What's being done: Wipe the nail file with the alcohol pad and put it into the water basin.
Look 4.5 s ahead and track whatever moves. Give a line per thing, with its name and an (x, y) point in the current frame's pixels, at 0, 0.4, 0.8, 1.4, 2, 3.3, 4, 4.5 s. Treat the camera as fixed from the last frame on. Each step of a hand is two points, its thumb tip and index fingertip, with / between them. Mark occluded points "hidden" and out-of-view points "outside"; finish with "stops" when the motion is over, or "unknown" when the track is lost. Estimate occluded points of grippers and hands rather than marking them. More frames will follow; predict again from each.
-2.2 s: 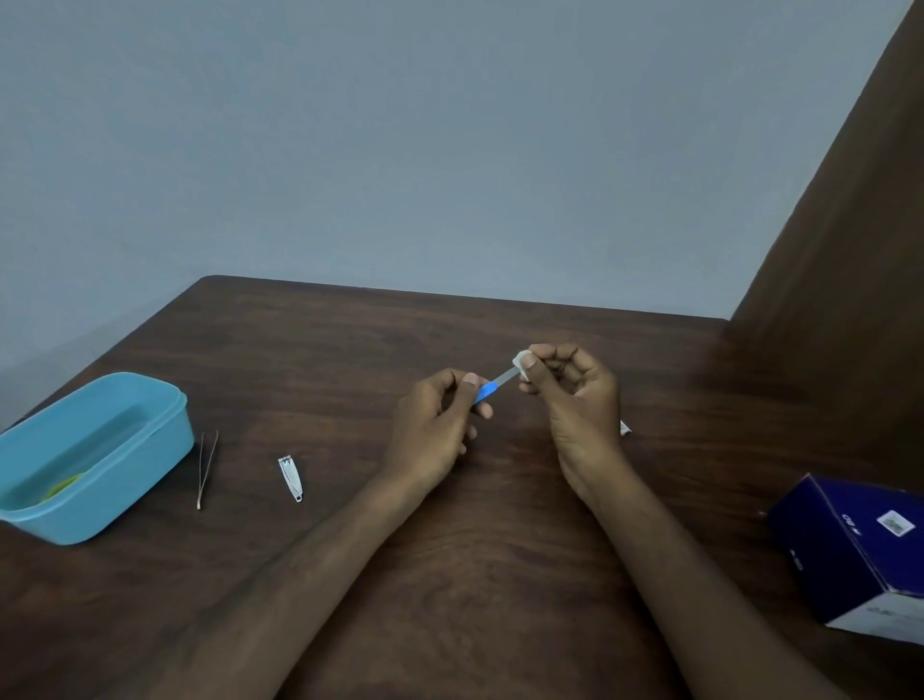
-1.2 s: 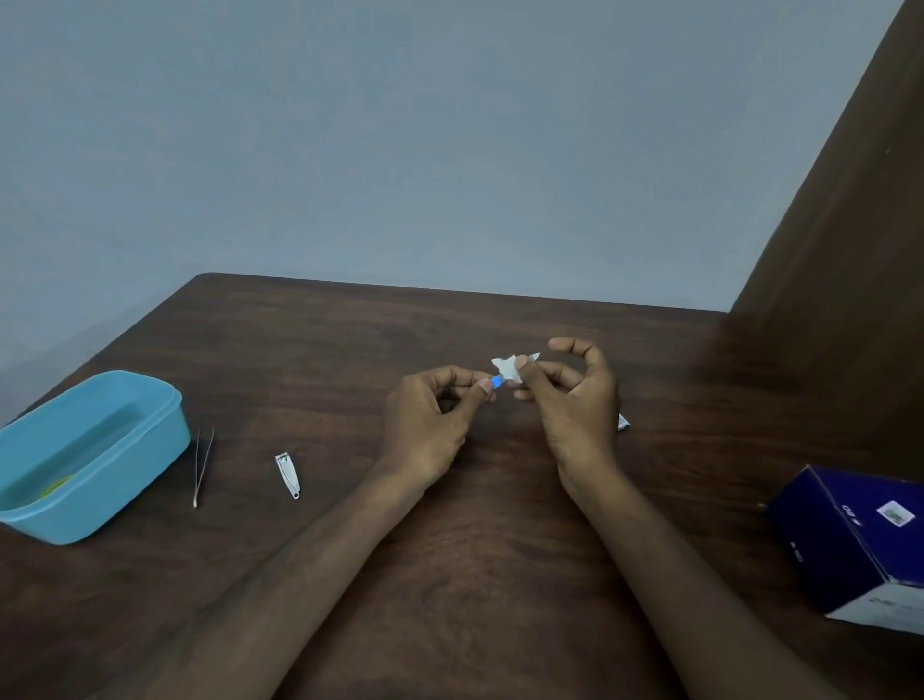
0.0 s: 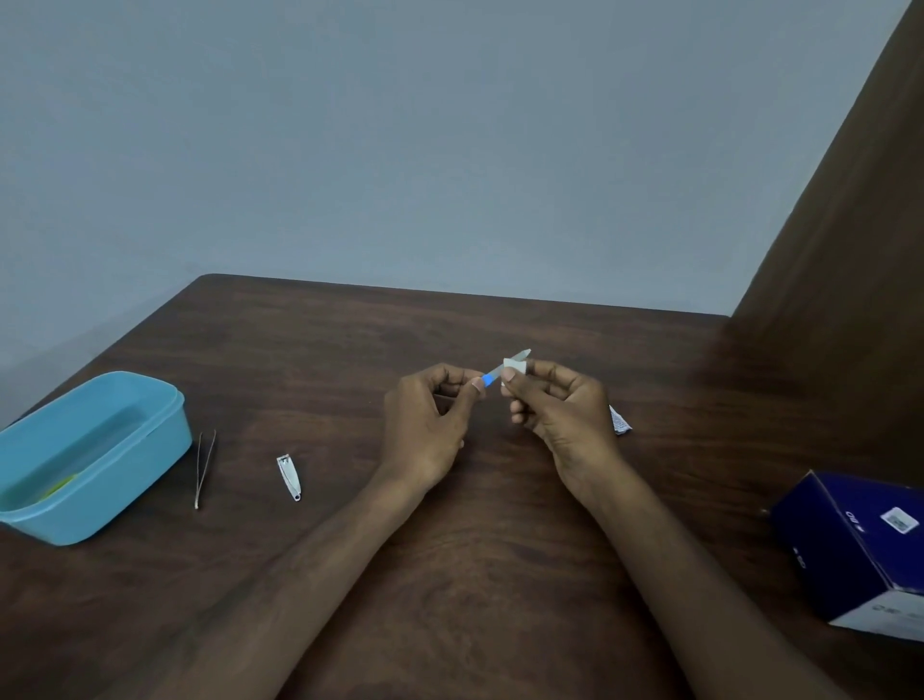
small white alcohol pad: (514, 368) (526, 366) (534, 357) (555, 361) (525, 363) (527, 361) (528, 364) (491, 379)
left hand: (475, 379)/(481, 385) (473, 377)/(480, 382) (471, 377)/(479, 383) (456, 371)/(466, 375) (472, 379)/(480, 387) (473, 372)/(482, 375) (464, 367)/(473, 369) (478, 374)/(476, 380)
right hand: (506, 374)/(510, 371) (516, 367)/(514, 379) (520, 358)/(516, 364) (537, 356)/(539, 366) (526, 358)/(524, 359) (524, 356)/(524, 358) (529, 355)/(529, 356) (486, 381)/(485, 383)

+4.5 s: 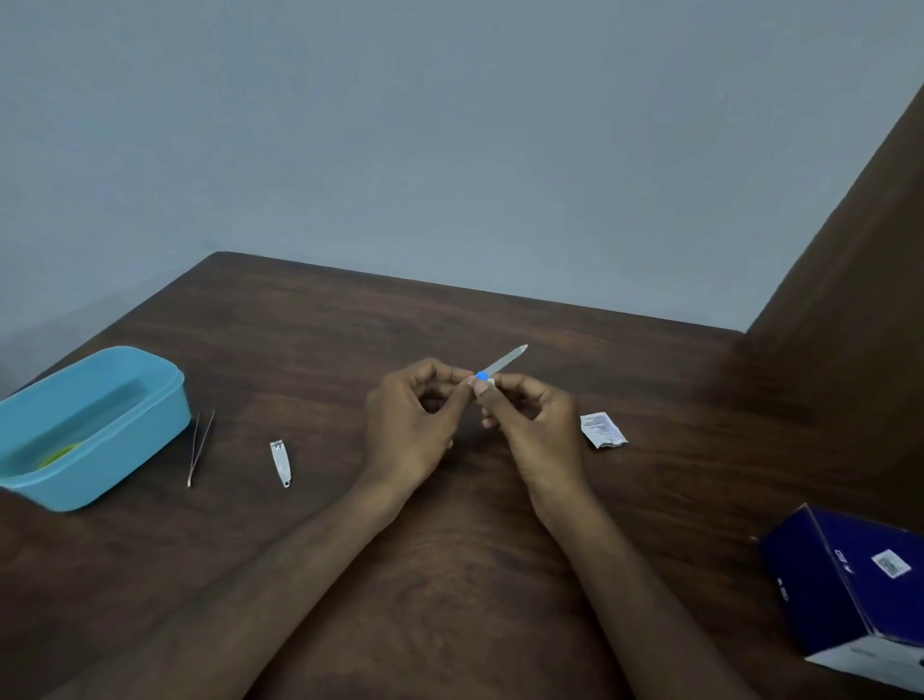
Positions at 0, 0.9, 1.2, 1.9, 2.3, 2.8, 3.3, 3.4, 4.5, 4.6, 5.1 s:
metal nail file with blue handle: (495, 367) (479, 381) (481, 371) (482, 377) (490, 384) (491, 386) (483, 381) (483, 380) (434, 349) (435, 351) (497, 363)
small white alcohol pad: (488, 382) (517, 365) (514, 372) (520, 374) (489, 386) (499, 384) (507, 383) (509, 383) (505, 376) stops
left hand: (475, 376)/(472, 382) (454, 367)/(451, 369) (457, 366)/(451, 375) (461, 370)/(454, 378) (466, 369)/(452, 373) (467, 371)/(454, 374) (461, 364)/(447, 367) (462, 362)/(448, 366) (448, 358)/(457, 373) (448, 363)/(454, 377) (485, 388)/(493, 391)
right hand: (482, 384)/(481, 385) (528, 372)/(520, 363) (523, 377)/(520, 374) (533, 375)/(525, 373) (501, 382)/(490, 377) (488, 393)/(500, 382) (495, 390)/(498, 384) (497, 390)/(498, 383) (499, 377)/(494, 372) (512, 369)/(504, 366) (500, 371)/(511, 361)

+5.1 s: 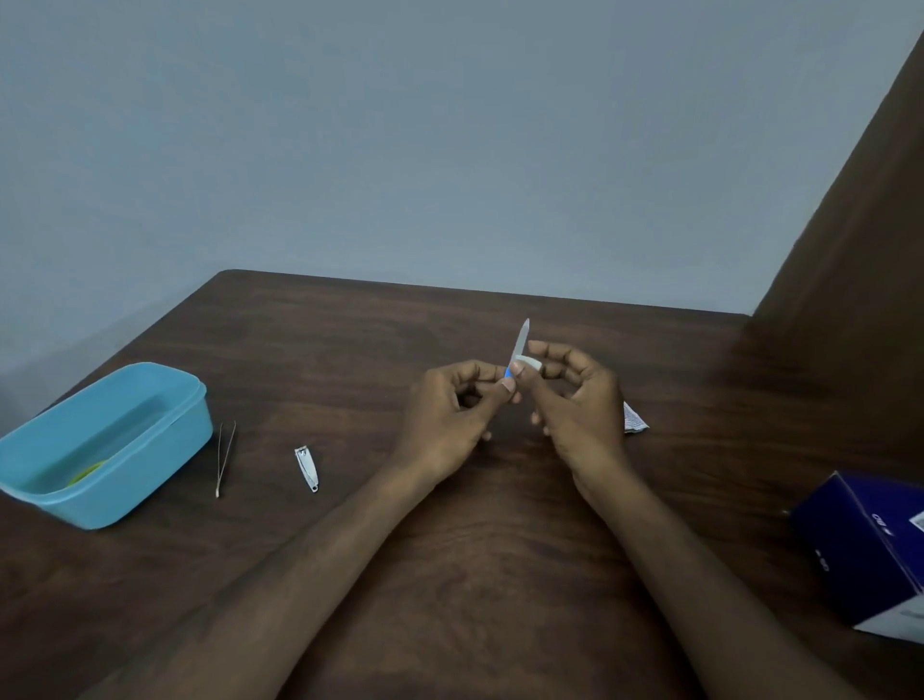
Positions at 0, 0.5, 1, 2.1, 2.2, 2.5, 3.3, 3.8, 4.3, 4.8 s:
metal nail file with blue handle: (515, 355) (511, 362) (530, 371) (527, 372) (517, 366) (503, 353) (528, 377) (526, 368) stops
small white alcohol pad: (530, 364) (541, 357) (542, 357) (588, 349) (598, 340) (525, 372) (539, 357) (558, 352) (581, 344) (575, 347)
left hand: (505, 380)/(513, 383) (502, 380)/(506, 388) (516, 391)/(519, 402) (514, 389)/(517, 395) (503, 381)/(504, 375) (493, 375)/(488, 374) (523, 392)/(478, 378) (516, 382)/(477, 365) stops
right hand: (519, 362)/(528, 352) (534, 354)/(550, 364) (531, 354)/(534, 371) (593, 331)/(580, 340) (601, 322)/(585, 330) (525, 356)/(515, 359) (526, 356)/(540, 325) (556, 338)/(571, 348) (583, 332)/(598, 343) (575, 334)/(593, 345)

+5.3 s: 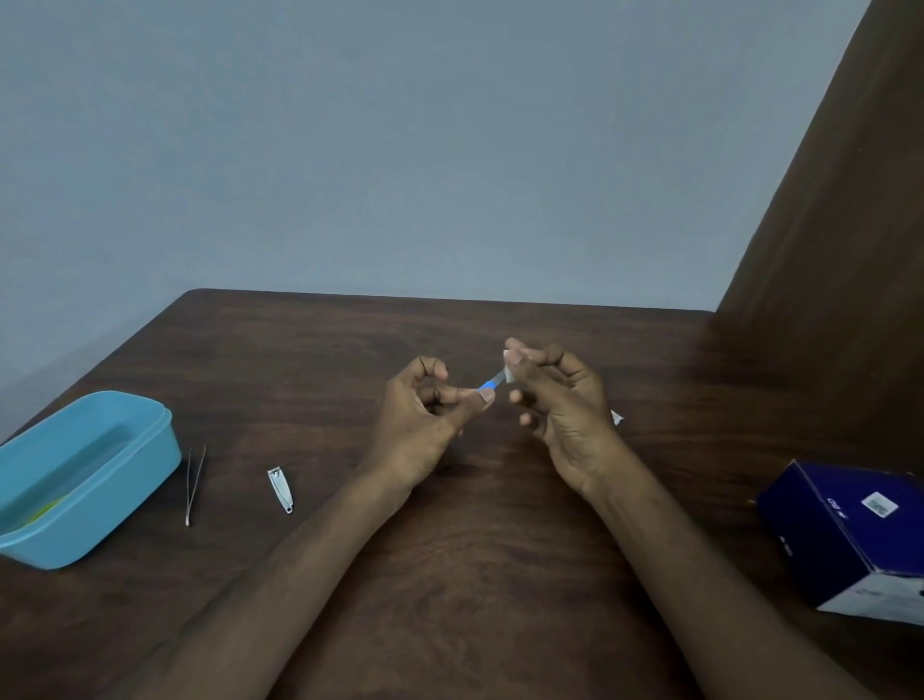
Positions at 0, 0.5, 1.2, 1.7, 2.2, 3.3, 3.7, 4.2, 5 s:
metal nail file with blue handle: (498, 378) (472, 368) (482, 376) hidden hidden (474, 369) (489, 380) (482, 356) (473, 364)
small white alcohol pad: (510, 368) (502, 373) (496, 359) (467, 373) (459, 399) (521, 351) (498, 367) (496, 350) (481, 378)
left hand: (490, 391)/(448, 379) (464, 381)/(460, 370) (469, 389)/(456, 378) (473, 385)/(439, 381) (463, 398)/(435, 374) (467, 377)/(430, 355) (485, 384)/(433, 369) (475, 371)/(460, 359) (474, 380)/(468, 376)
right hand: (508, 359)/(530, 366) (506, 362)/(511, 367) (522, 364)/(509, 348) (497, 377)/(479, 367) (477, 403)/(459, 399) (545, 357)/(536, 343) (523, 368)/(510, 358) (499, 365)/(493, 363) (483, 381)/(481, 382)

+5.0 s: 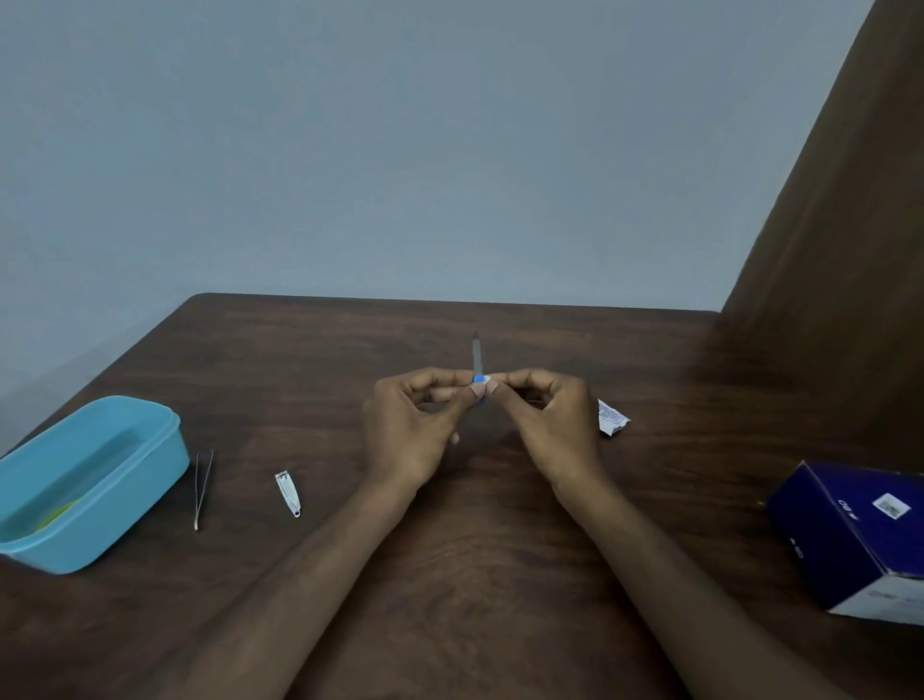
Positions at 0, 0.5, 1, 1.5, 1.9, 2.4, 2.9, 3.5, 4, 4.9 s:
metal nail file with blue handle: (478, 367) (471, 362) (484, 367) (503, 389) (477, 366) (496, 378) (487, 377) (470, 360) (473, 364) (281, 401)
small white alcohol pad: (487, 381) (500, 364) (506, 358) (508, 358) (490, 383) (509, 360) (486, 378) (492, 381) (485, 384) (347, 437)
left hand: (479, 383)/(473, 378) (475, 380)/(468, 376) (487, 383)/(480, 380) (504, 407)/(496, 405) (480, 382)/(473, 380) (495, 395)/(490, 393) (489, 393)/(484, 395) (474, 376)/(468, 379) (475, 378)/(471, 380) (276, 419)/(261, 420)
right hand: (489, 383)/(486, 385) (506, 365)/(504, 365) (514, 360)/(512, 361) (516, 360)/(514, 360) (494, 386)/(493, 390) (518, 361)/(516, 362) (495, 384)/(492, 387) (498, 381)/(498, 385) (489, 388)/(488, 394) (346, 428)/(355, 446)

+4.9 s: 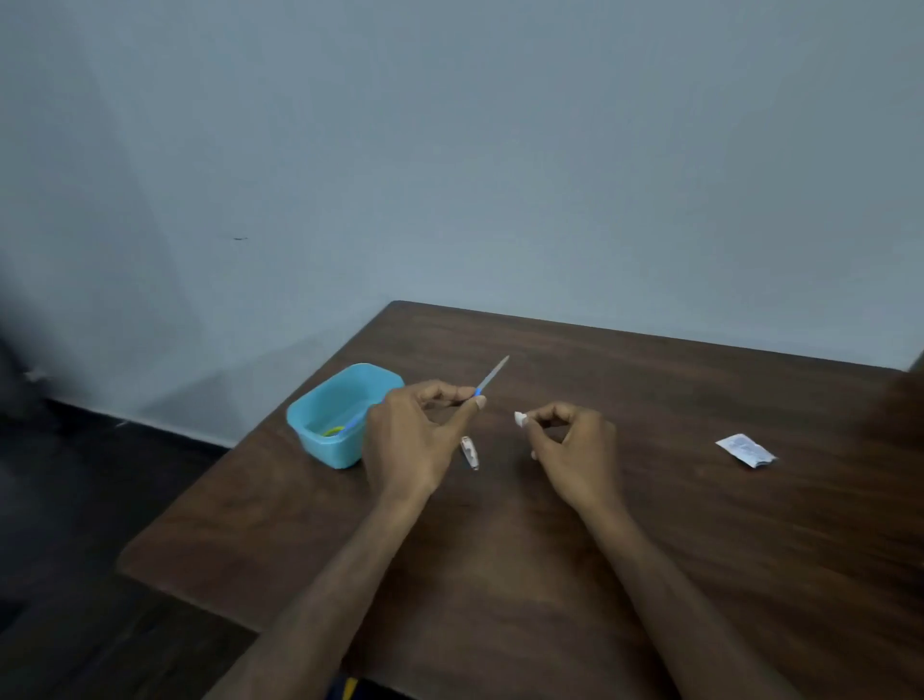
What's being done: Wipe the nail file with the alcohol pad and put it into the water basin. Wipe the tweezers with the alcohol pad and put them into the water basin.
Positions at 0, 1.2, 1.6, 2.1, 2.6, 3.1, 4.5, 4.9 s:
metal nail file with blue handle: (487, 381) hidden hidden (351, 425) hidden hidden hidden hidden
small white alcohol pad: (520, 419) (513, 413) (518, 415) (549, 411) (642, 400) (643, 402) (639, 401) (633, 400)
metal tweezers: (410, 438) (410, 438) (446, 423) (492, 404) (628, 392) (633, 396) stops
left hand: (483, 393)/(472, 392) (356, 365)/(341, 370) (420, 433)/(399, 415) (484, 418)/(475, 421) (621, 403)/(624, 408) (621, 403)/(625, 411) (632, 419)/(630, 418) (629, 413)/(634, 413)
right hand: (520, 412)/(525, 427) (513, 403)/(516, 417) (519, 407)/(521, 418) (553, 410)/(551, 417) (650, 402)/(645, 404) stops

